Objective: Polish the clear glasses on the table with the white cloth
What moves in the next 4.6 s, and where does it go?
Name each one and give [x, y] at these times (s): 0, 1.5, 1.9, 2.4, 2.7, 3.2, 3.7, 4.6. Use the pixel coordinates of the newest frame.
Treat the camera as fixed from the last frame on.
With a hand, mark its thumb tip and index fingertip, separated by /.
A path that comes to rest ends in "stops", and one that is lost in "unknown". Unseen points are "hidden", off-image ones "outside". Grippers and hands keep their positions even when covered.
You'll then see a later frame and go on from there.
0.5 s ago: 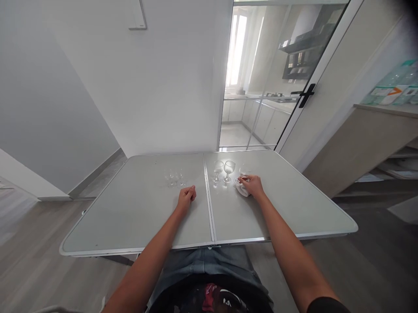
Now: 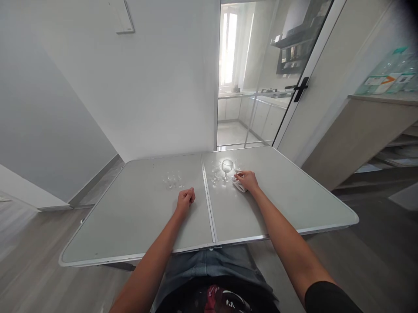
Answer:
white cloth: [239, 186] [245, 194] [242, 193] [242, 193] [242, 193] [242, 193] [238, 186] [224, 193]
clear stemmed glass: [178, 179] [178, 179] [178, 179] [182, 180] [184, 181] [186, 182] [190, 185] [192, 187]
left hand: [193, 188]/[191, 200] [183, 186]/[178, 184] [185, 187]/[177, 182] [187, 186]/[186, 187] [193, 187]/[188, 185] [189, 186]/[189, 187] [196, 190]/[193, 188] [200, 191]/[195, 187]
right hand: [236, 175]/[236, 177] [239, 182]/[245, 186] [237, 181]/[238, 177] [239, 180]/[238, 181] [237, 180]/[237, 175] [236, 181]/[235, 177] [244, 188]/[244, 178] [232, 192]/[231, 191]

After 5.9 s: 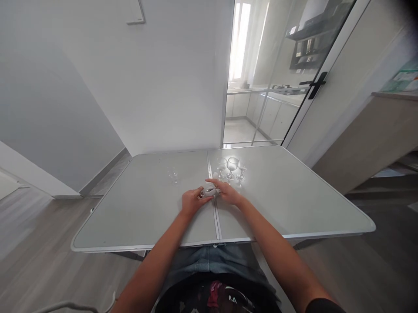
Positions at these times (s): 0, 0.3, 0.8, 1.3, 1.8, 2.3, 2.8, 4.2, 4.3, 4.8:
right hand: [221, 194]/[206, 182] [217, 193]/[209, 177] [216, 192]/[210, 175] [218, 192]/[213, 171] [217, 192]/[210, 174] [218, 193]/[209, 174] [217, 193]/[210, 175] [218, 195]/[208, 179] [218, 194]/[210, 175] [216, 196]/[207, 179]

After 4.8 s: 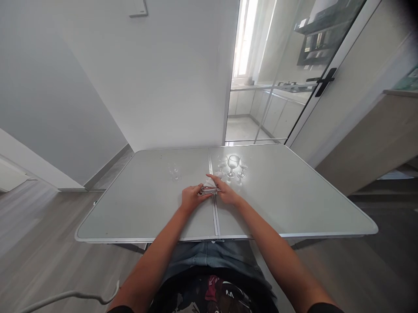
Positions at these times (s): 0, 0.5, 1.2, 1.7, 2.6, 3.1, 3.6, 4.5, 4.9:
left hand: [210, 195]/[203, 187] [210, 193]/[203, 187] [210, 193]/[203, 187] [210, 194]/[203, 188] [210, 193]/[203, 187] [212, 195]/[205, 188] [206, 187]/[207, 183] [207, 189]/[209, 198] [207, 188]/[205, 196]
right hand: [216, 192]/[207, 176] [217, 190]/[209, 177] [222, 188]/[215, 173] [217, 189]/[211, 180] [220, 189]/[214, 172] [219, 190]/[210, 180] [220, 181]/[221, 179] [225, 184]/[215, 177] [217, 185]/[214, 171]

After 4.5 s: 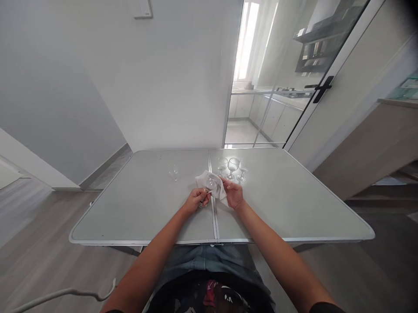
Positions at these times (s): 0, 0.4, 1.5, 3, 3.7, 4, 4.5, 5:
white cloth: [213, 185] [212, 184] [212, 191] [211, 190] [215, 191] [219, 189] [210, 189] [220, 190]
clear stemmed glass: [210, 185] [210, 183] [212, 188] [211, 190] [214, 192] stops
left hand: [207, 191]/[208, 200] [207, 190]/[204, 198] [208, 196]/[210, 197] [201, 194]/[203, 196] [207, 199]/[206, 200] [210, 196]/[207, 199] [203, 199]/[203, 202] [211, 198]/[209, 200]
right hand: [225, 186]/[215, 179] [217, 187]/[214, 173] [212, 194]/[212, 180] [208, 191]/[211, 183] [215, 184]/[213, 184] [220, 177]/[215, 180] [208, 193]/[209, 180] [221, 177]/[217, 178]

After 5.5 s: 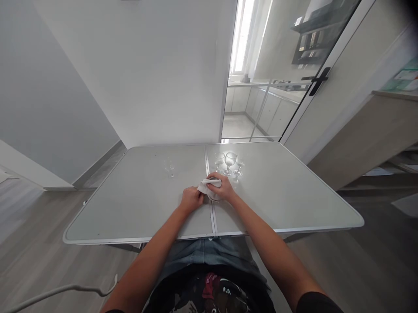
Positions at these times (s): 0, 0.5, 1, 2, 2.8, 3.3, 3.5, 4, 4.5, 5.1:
white cloth: [208, 187] [208, 185] [210, 185] [220, 185] [205, 184] [205, 194] [204, 192] [203, 189] [208, 195] [203, 191]
clear stemmed glass: [211, 190] [210, 188] [212, 189] [215, 190] [199, 180] [199, 183] [198, 182] [196, 181] [199, 183] [195, 181]
left hand: [202, 194]/[202, 196] [200, 192]/[200, 193] [205, 194]/[204, 196] [209, 195]/[206, 197] [205, 187]/[204, 184] [200, 183]/[198, 175] [195, 184]/[199, 176] [196, 183]/[194, 174] [199, 188]/[201, 178] [198, 185]/[195, 174]
right hand: [208, 185]/[208, 181] [206, 186]/[212, 172] [210, 186]/[212, 173] [222, 169]/[222, 168] [204, 184]/[203, 180] [202, 189]/[206, 185] [203, 190]/[207, 185] [204, 190]/[211, 188] [207, 191]/[210, 187] [202, 189]/[211, 186]

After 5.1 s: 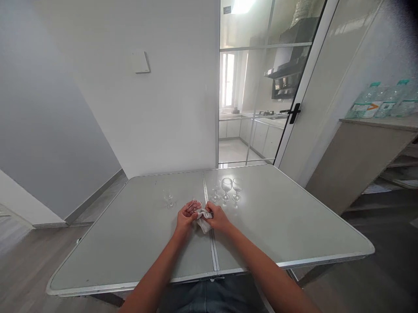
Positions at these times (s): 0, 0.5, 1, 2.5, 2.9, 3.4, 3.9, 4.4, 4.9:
white cloth: [203, 220] [205, 225] [207, 225] hidden [206, 209] [204, 213] [203, 215] stops
clear stemmed glass: [195, 210] [196, 211] [195, 212] [191, 206] [189, 206] stops
left hand: [198, 214]/[195, 202] [197, 215]/[196, 204] [196, 218]/[199, 205] [195, 212]/[188, 200] [195, 211]/[187, 202] stops
right hand: [202, 218]/[211, 215] [201, 221]/[209, 215] [204, 218]/[202, 212] unknown

